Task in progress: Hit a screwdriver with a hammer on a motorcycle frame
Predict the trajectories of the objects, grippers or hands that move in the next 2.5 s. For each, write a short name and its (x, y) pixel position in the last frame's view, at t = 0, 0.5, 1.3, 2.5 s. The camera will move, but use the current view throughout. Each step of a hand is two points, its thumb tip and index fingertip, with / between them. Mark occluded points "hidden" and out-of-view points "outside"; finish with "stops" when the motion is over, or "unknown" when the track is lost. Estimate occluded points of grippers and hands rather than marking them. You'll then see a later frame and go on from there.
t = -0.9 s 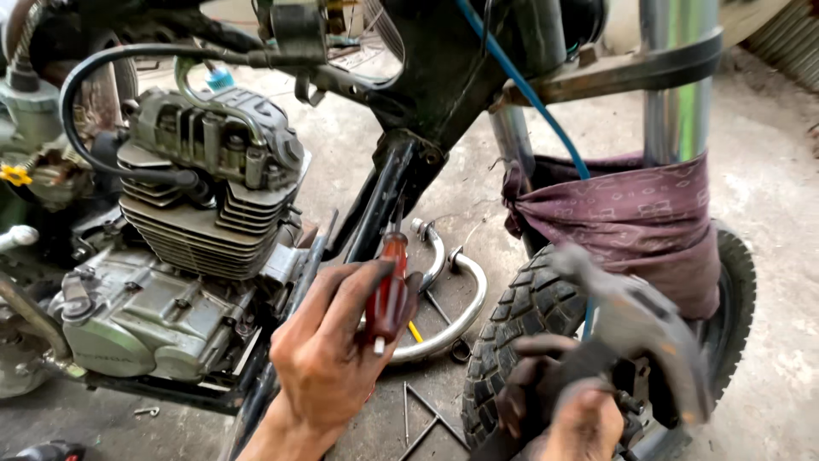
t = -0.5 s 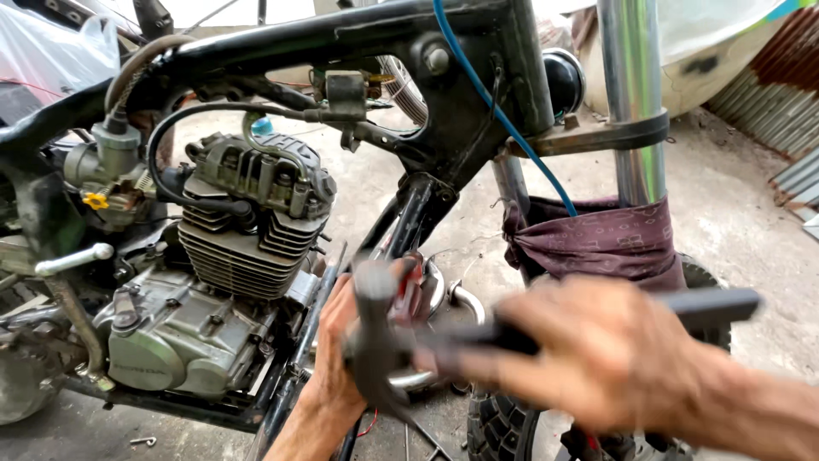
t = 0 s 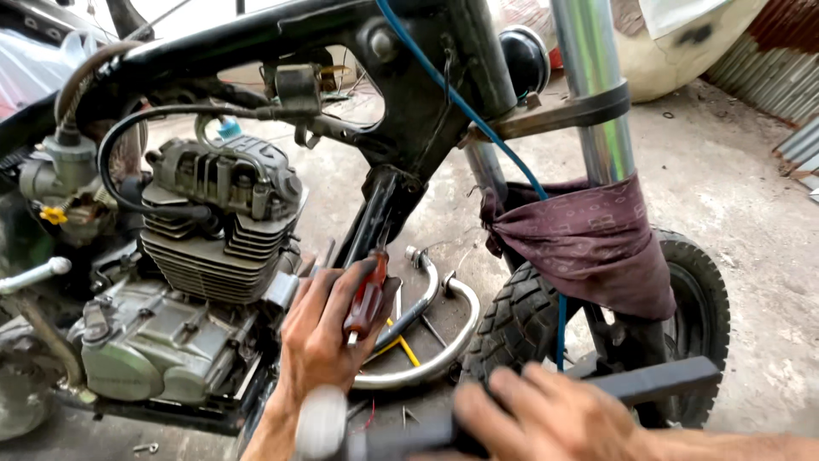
red-handled screwdriver: (369, 289) (381, 289) (381, 266) (389, 255)
claw hammer with black handle: (467, 423) (467, 411) (467, 353) hidden
left hand: (384, 297)/(373, 263) (370, 301)/(381, 259) (388, 281)/(377, 253) (448, 323)/(418, 329)
right hand: (435, 436)/(401, 415) (435, 425)/(398, 407) (460, 383)/(404, 375) unknown

